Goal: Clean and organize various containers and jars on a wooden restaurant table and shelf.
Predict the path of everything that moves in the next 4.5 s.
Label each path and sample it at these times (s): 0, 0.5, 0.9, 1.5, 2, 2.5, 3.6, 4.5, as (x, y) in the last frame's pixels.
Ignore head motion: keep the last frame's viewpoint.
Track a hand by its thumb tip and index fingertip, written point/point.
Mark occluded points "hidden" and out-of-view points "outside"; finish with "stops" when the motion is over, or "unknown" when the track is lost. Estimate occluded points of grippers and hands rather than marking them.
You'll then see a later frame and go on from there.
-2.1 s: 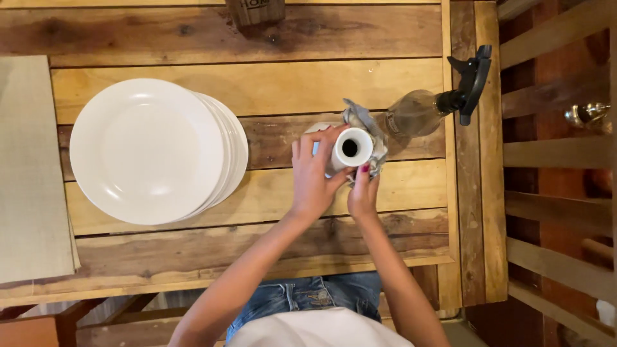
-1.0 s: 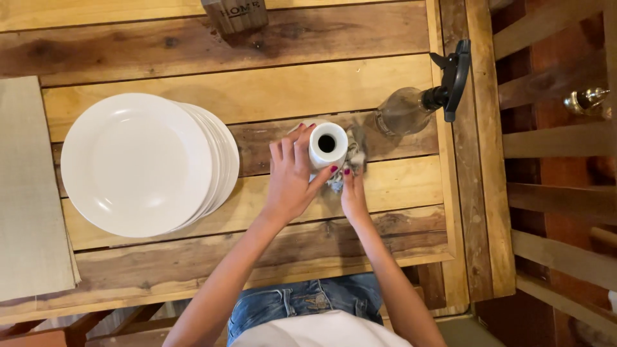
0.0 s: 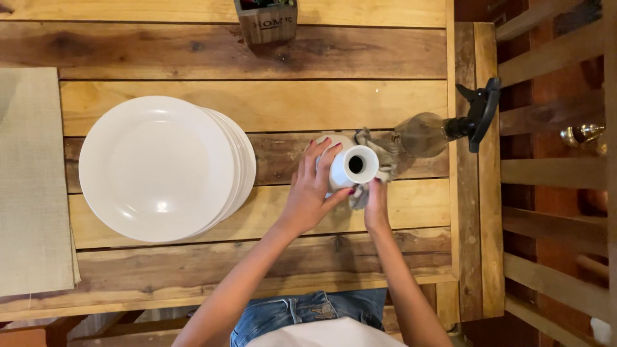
white ceramic vase: (347, 167) (349, 166) (349, 165) (345, 167) (347, 168) (342, 165) (332, 154) (339, 159)
grey striped cloth: (378, 164) (369, 186) (378, 174) (377, 176) (366, 189) (360, 182) (356, 173) (354, 182)
left hand: (350, 191)/(337, 146) (348, 190)/(336, 144) (338, 193)/(336, 145) (331, 190)/(334, 146) (332, 189)/(337, 147) (324, 193)/(324, 150) (324, 179)/(313, 134) (337, 166)/(342, 129)
right hand: (375, 180)/(368, 171) (359, 190)/(353, 183) (358, 188)/(357, 176) (370, 188)/(366, 183) (362, 193)/(362, 183) (351, 185)/(348, 174) (343, 185)/(336, 180) (346, 193)/(354, 176)

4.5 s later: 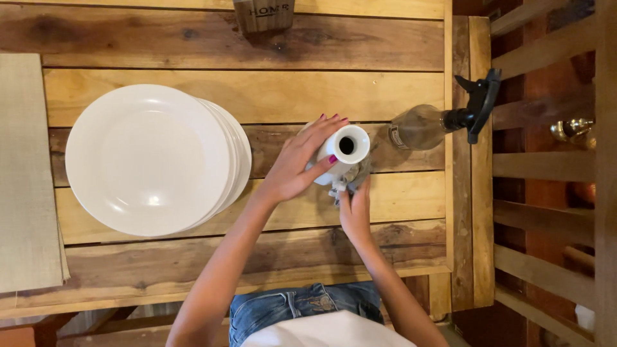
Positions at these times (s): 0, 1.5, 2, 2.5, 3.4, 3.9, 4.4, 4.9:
white ceramic vase: (337, 153) (340, 152) (333, 157) (329, 165) (329, 158) (362, 187) (490, 277) (561, 340)
grey striped cloth: (352, 176) (362, 168) (361, 165) (361, 191) (349, 224) stops
left hand: (336, 160)/(342, 123) (346, 170)/(334, 125) (344, 183)/(317, 138) (342, 187)/(326, 141) (326, 189)/(331, 137) (363, 212)/(371, 167) (476, 297)/(510, 256) outside/(586, 326)
right hand: (344, 187)/(351, 171) (341, 182)/(347, 163) (342, 188)/(341, 167) (359, 204)/(371, 184) (329, 179)/(340, 136) (355, 201)/(383, 179) (472, 280)/(516, 276) (549, 333)/(589, 341)

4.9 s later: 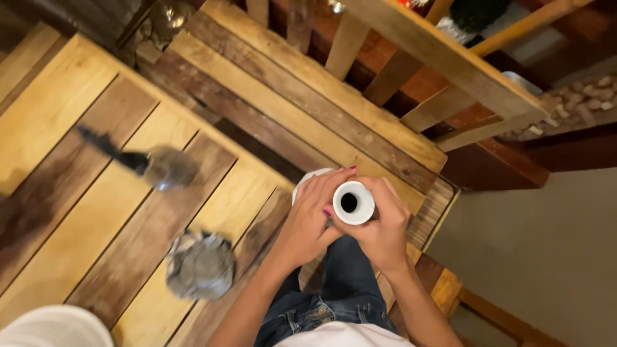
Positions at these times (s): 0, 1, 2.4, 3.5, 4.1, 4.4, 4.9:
white ceramic vase: (339, 200) (492, 36) outside outside outside outside outside
left hand: (353, 220)/(350, 170) (501, 59)/outside outside outside outside outside outside
right hand: (327, 205)/(349, 182) (488, 40)/(525, 15) outside outside outside outside outside

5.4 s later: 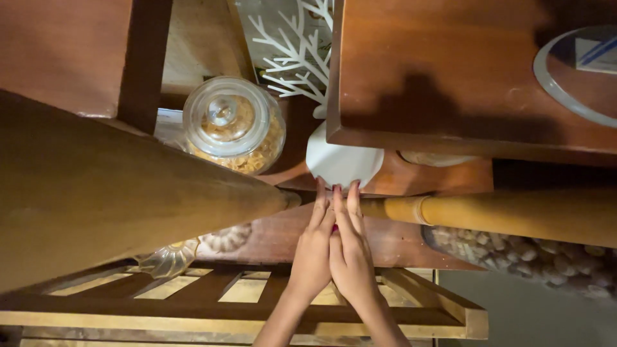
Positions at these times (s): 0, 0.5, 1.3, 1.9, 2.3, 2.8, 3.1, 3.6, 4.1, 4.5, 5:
white ceramic vase: (344, 160) (362, 137) stops
left hand: (341, 229)/(339, 186) (334, 246)/(336, 215) outside outside outside outside outside outside outside outside outside
right hand: (337, 231)/(338, 189) (332, 246)/(330, 203) outside outside outside outside outside outside outside outside outside

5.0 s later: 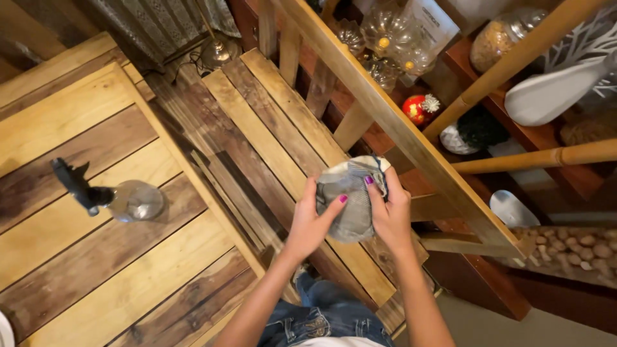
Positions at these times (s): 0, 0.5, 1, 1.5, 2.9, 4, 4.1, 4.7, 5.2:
grey striped cloth: (351, 198) (357, 184) (341, 182) (348, 183) (417, 169) (446, 126) (453, 120) (467, 122) (476, 119)
left hand: (343, 198)/(329, 177) (346, 185)/(338, 177) (336, 188)/(332, 175) (342, 198)/(348, 180) (423, 175)/(425, 161) (445, 135)/(452, 103) (452, 133)/(470, 110) (460, 135)/(478, 115) (466, 125)/(490, 102)
right hand: (367, 181)/(371, 169) (374, 175)/(400, 147) (334, 199)/(355, 159) (347, 195)/(365, 170) (413, 183)/(429, 168) (451, 150)/(493, 136) (451, 150)/(496, 140) (455, 137)/(511, 136) (489, 148)/(519, 158)

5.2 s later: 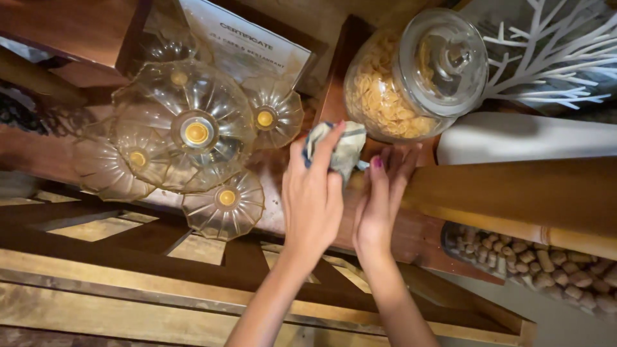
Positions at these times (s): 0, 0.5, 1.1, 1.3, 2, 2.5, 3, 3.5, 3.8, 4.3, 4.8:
grey striped cloth: (336, 149) (358, 150) (366, 157) (370, 162) (357, 186) (351, 190) (319, 245) (279, 337) outside outside outside
lidded glass jar of yellow flakes: (414, 78) (405, 78) (402, 61) (414, 64) (421, 89) (398, 89) (327, 175) outside outside outside outside
left hand: (328, 171)/(340, 125) (360, 163)/(342, 81) (371, 172)/(337, 88) (373, 171)/(337, 88) (406, 173)/(330, 79) (383, 147)/(309, 81) (338, 198)/(273, 132) (303, 296)/(207, 203) outside/(169, 273) outside outside
right hand: (376, 164)/(414, 145) (380, 147)/(432, 127) (368, 172)/(422, 134) (373, 172)/(421, 135) (371, 173)/(418, 147) (415, 151)/(411, 124) (355, 199)/(396, 157) (335, 268)/(373, 192) (300, 322)/(338, 233) outside outside

